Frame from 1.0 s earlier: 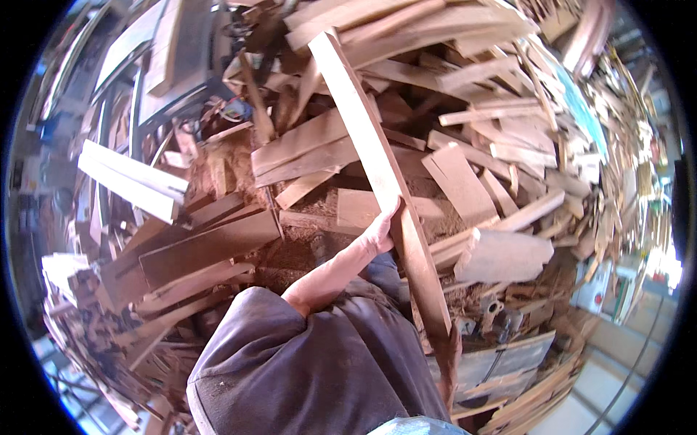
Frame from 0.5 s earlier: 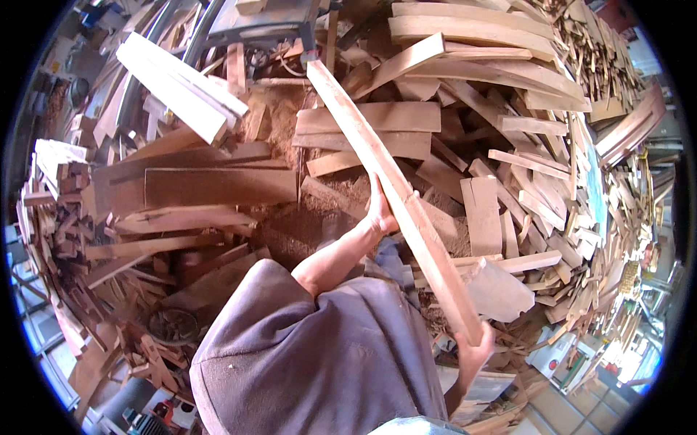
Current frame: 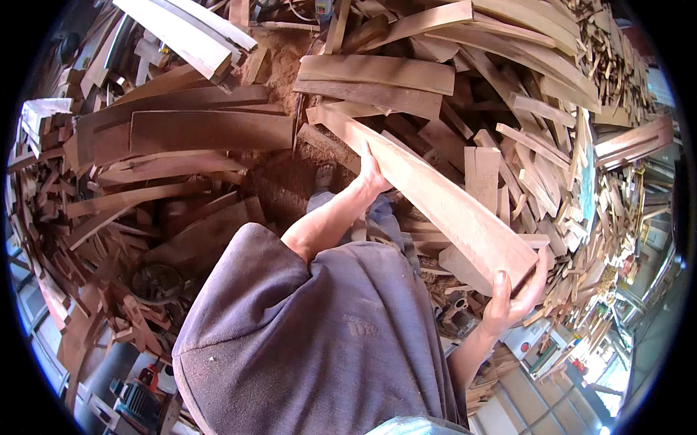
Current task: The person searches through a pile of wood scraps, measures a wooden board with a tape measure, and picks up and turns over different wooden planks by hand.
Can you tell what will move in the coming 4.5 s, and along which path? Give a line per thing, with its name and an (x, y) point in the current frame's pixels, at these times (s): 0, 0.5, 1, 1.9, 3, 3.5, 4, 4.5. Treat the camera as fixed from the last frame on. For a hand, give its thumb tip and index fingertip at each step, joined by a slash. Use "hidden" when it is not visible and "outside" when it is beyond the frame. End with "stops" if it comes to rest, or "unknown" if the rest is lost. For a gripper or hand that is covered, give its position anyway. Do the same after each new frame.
long pale wooden plank: (425, 190) (404, 188) (362, 183) (340, 167) (370, 162) (404, 183) (396, 195) (395, 212)
left hand: (361, 138)/(399, 143) (339, 145)/(371, 144) (342, 149)/(368, 149) (342, 140)/(366, 134) (326, 184)/(313, 173) (316, 182)/(310, 176) (339, 193)/(332, 181) (345, 219)/(336, 206)
right hand: (504, 273)/(545, 249) (444, 231)/(490, 193) (380, 217)/(396, 179) (348, 189)/(361, 145) (397, 198)/(414, 163) (451, 232)/(471, 213) (437, 243)/(448, 226) (421, 263)/(415, 252)

